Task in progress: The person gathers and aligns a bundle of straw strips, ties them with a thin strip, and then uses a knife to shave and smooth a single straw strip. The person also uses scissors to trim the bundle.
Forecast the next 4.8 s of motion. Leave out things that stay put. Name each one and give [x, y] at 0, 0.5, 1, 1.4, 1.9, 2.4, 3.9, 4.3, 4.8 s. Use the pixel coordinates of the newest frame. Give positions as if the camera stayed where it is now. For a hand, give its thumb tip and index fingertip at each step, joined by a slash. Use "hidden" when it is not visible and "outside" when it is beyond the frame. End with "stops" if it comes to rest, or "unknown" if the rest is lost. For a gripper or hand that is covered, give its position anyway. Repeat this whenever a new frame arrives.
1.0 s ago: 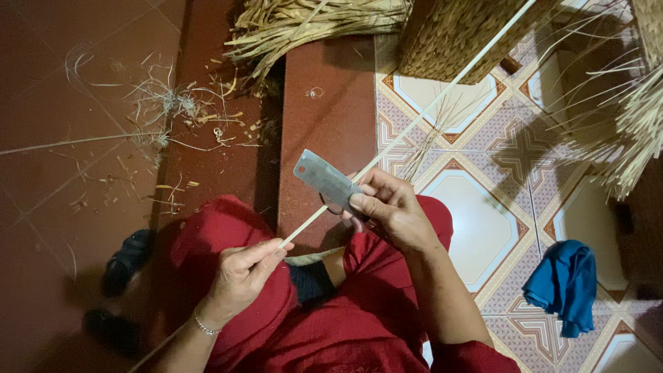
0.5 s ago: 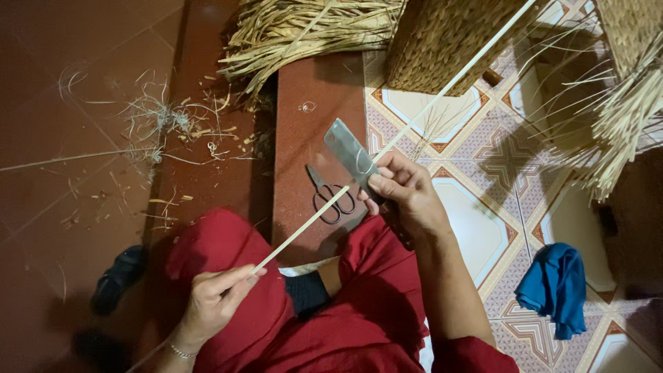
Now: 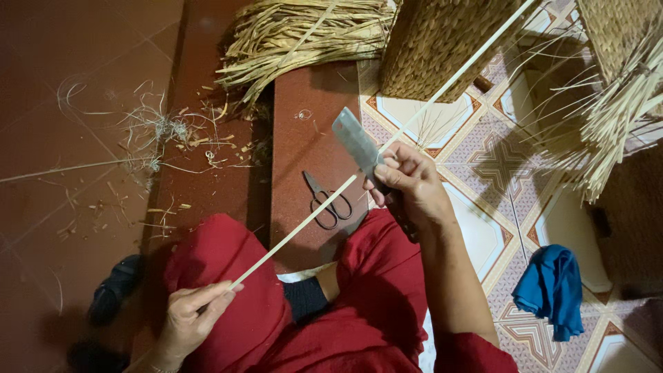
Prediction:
small steel cleaver knife: [369, 161] [395, 134] [362, 159] [307, 214] [286, 226] [301, 199] [328, 190] [343, 174] [297, 207]
long pale straw strip: [357, 174] [365, 163] [345, 160] [336, 138] [340, 162] [322, 176] [347, 180] [340, 193] [336, 185]
left hand: [230, 294]/[232, 282] [213, 303]/[216, 292] [226, 282]/[226, 266] [247, 250]/[250, 246] [277, 239]/[279, 243] [254, 261]/[257, 256] [243, 297]/[248, 289] [223, 312]/[229, 306] [255, 270]/[256, 255]
right hand: [378, 167]/[379, 166] [405, 143]/[405, 139] [368, 169]/[360, 146] [316, 218]/[308, 197] [296, 234]/[289, 228] [311, 207]/[308, 201] [337, 195]/[338, 189] [354, 182]/[355, 177] [312, 220]/[312, 211]

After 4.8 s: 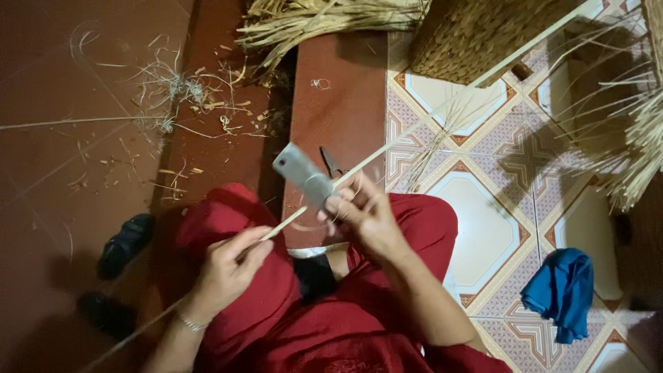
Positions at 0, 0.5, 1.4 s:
small steel cleaver knife: [316, 186] [313, 193] [338, 173]
long pale straw strip: [357, 167] [360, 164] [373, 156]
left hand: [266, 246]/[269, 231] [275, 240]/[278, 231] [253, 252]/[256, 248]
right hand: [331, 201]/[332, 192] [329, 202]/[328, 191] [354, 186]/[353, 181]

